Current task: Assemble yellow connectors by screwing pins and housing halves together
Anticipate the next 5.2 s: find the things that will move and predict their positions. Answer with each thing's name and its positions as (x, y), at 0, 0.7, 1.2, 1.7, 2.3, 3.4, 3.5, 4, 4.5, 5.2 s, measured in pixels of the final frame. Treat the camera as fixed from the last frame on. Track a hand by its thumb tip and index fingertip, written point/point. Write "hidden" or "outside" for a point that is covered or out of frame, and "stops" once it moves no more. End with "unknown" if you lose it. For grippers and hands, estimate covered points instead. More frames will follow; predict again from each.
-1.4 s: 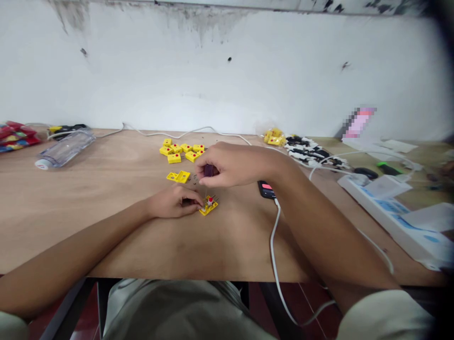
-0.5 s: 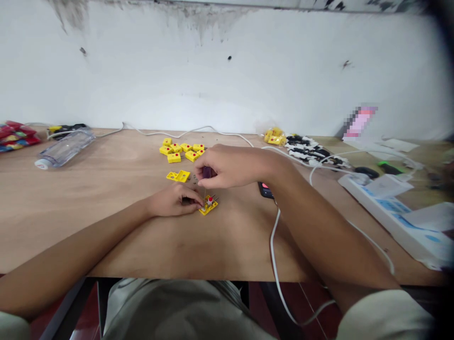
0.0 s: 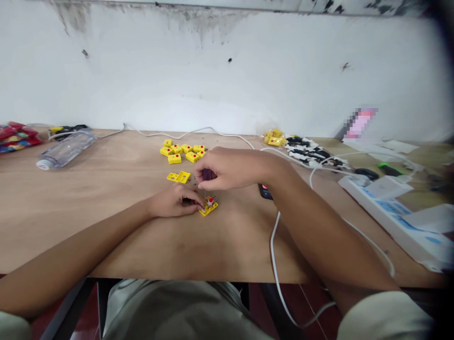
purple-handled screwdriver: (208, 178) (209, 185) (209, 190) (212, 189) (217, 188) (218, 187) (217, 189) (221, 184) (213, 190) (214, 185)
right hand: (208, 186)/(210, 188) (214, 190)/(211, 197) (218, 197)/(215, 203) (214, 196)/(210, 200) (215, 189)/(207, 188) (208, 190)/(203, 182) (208, 191)/(204, 182) (211, 184)/(210, 175) (205, 191)/(203, 185) (214, 183)/(203, 172)

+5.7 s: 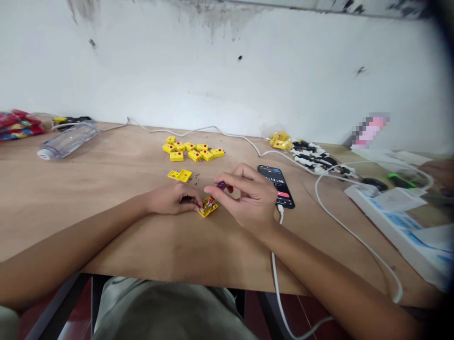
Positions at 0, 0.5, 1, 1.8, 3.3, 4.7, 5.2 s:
purple-handled screwdriver: (220, 187) (241, 164) (228, 176) stops
yellow housing cover with holes: (174, 175) (174, 175) (175, 174) (170, 161) (206, 187) (211, 201) (209, 202)
left hand: (200, 210)/(203, 209) (192, 195)/(195, 194) (177, 183)/(187, 166) (171, 168)/(174, 159) (203, 184)/(200, 179) (212, 209)/(215, 195) (204, 209)/(215, 198)
right hand: (210, 185)/(209, 183) (237, 163)/(242, 161) (228, 180)/(223, 181) (224, 179)/(222, 171) (207, 195)/(203, 184) (214, 207)/(211, 202) (213, 211)/(213, 204)

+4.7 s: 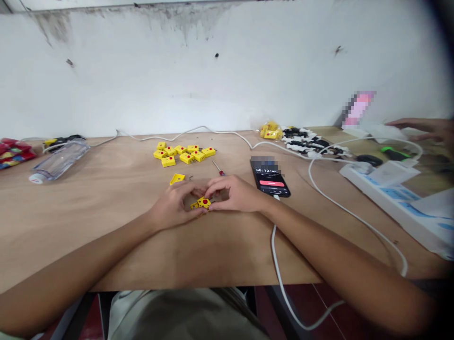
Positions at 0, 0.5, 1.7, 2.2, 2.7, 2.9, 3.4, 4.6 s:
yellow housing cover with holes: (204, 202) (203, 204) (201, 208) stops
left hand: (207, 210)/(208, 196) (200, 211)/(209, 198) (199, 215)/(205, 202) (202, 218)/(208, 207) (177, 185)/(183, 174) (178, 187)/(184, 177) (175, 183)/(180, 173) (180, 182)/(182, 179)
right hand: (209, 207)/(205, 202) (209, 212)/(208, 204) (225, 176)/(218, 174) (222, 163)/(222, 159) (214, 177)/(209, 175) (216, 178)/(210, 176) (216, 170)/(214, 170) (216, 172)/(216, 175)

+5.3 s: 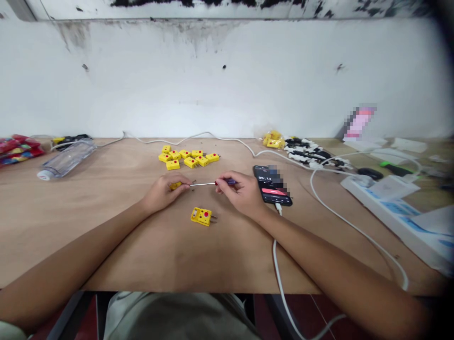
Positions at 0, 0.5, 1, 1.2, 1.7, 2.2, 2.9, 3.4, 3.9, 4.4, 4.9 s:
purple-handled screwdriver: (221, 182) (219, 184) (214, 188) (210, 194) (208, 193) (224, 182) (225, 182) (218, 184) (211, 188) (214, 186) (216, 182)
tiny metal screw: (191, 185) (194, 186) (194, 189) (196, 192) (201, 190) (207, 189) hidden hidden hidden hidden hidden
left hand: (190, 185)/(192, 187) (193, 189)/(192, 191) (191, 190)/(192, 190) (191, 189)/(193, 191) (195, 192)/(196, 194) (197, 198)/(202, 187) (206, 223)/(207, 214) (205, 222)/(208, 215) (204, 224)/(208, 215) (205, 223)/(206, 214) (206, 223)/(204, 216)
right hand: (218, 181)/(217, 183) (215, 187)/(215, 183) (212, 192)/(209, 191) (208, 198)/(202, 194) (205, 201)/(197, 181) (219, 186)/(218, 169) (219, 186)/(216, 172) (216, 189)/(208, 166) (212, 189)/(199, 174) (209, 187)/(201, 173) (214, 181)/(207, 171)

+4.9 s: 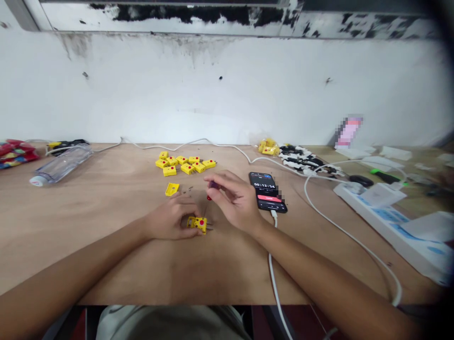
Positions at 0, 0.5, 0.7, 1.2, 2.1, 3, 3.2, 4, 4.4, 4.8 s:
left hand: (201, 231)/(200, 223) (202, 231)/(200, 223) (202, 232)/(199, 223) (202, 231)/(199, 222) (202, 231)/(199, 222) (202, 232)/(199, 222) (202, 232)/(197, 223) (202, 237)/(199, 219) (174, 187)/(175, 184) (175, 189)/(177, 188)
right hand: (209, 189)/(202, 179) (208, 190)/(200, 182) (208, 189)/(199, 182) (208, 188)/(198, 179) (201, 191)/(199, 182) (199, 192)/(200, 181) (207, 192)/(202, 179) (205, 194)/(209, 187) (214, 183)/(221, 182) (209, 191)/(216, 192)

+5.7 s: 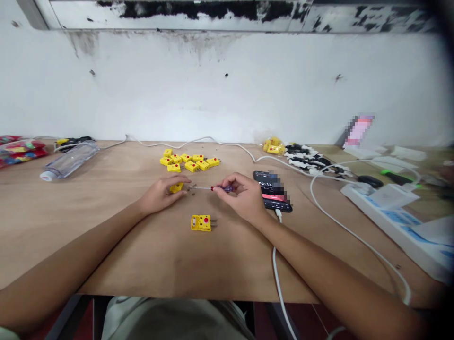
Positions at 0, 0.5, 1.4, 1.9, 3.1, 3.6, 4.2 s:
purple-handled screwdriver: (219, 189) (217, 190) (216, 192) (221, 189) (225, 199) (224, 203) (225, 205)
tiny metal screw: (190, 188) (188, 190) (190, 191) (195, 199) hidden hidden hidden
left hand: (187, 191)/(191, 184) (186, 190)/(189, 192) (188, 192)/(190, 194) (196, 201)/(198, 200) (201, 228)/(206, 219) stops
right hand: (215, 189)/(224, 189) (214, 191)/(223, 191) (213, 195)/(214, 192) (217, 194)/(219, 177) (221, 201)/(212, 186) (221, 204)/(211, 190) (222, 206)/(214, 194)

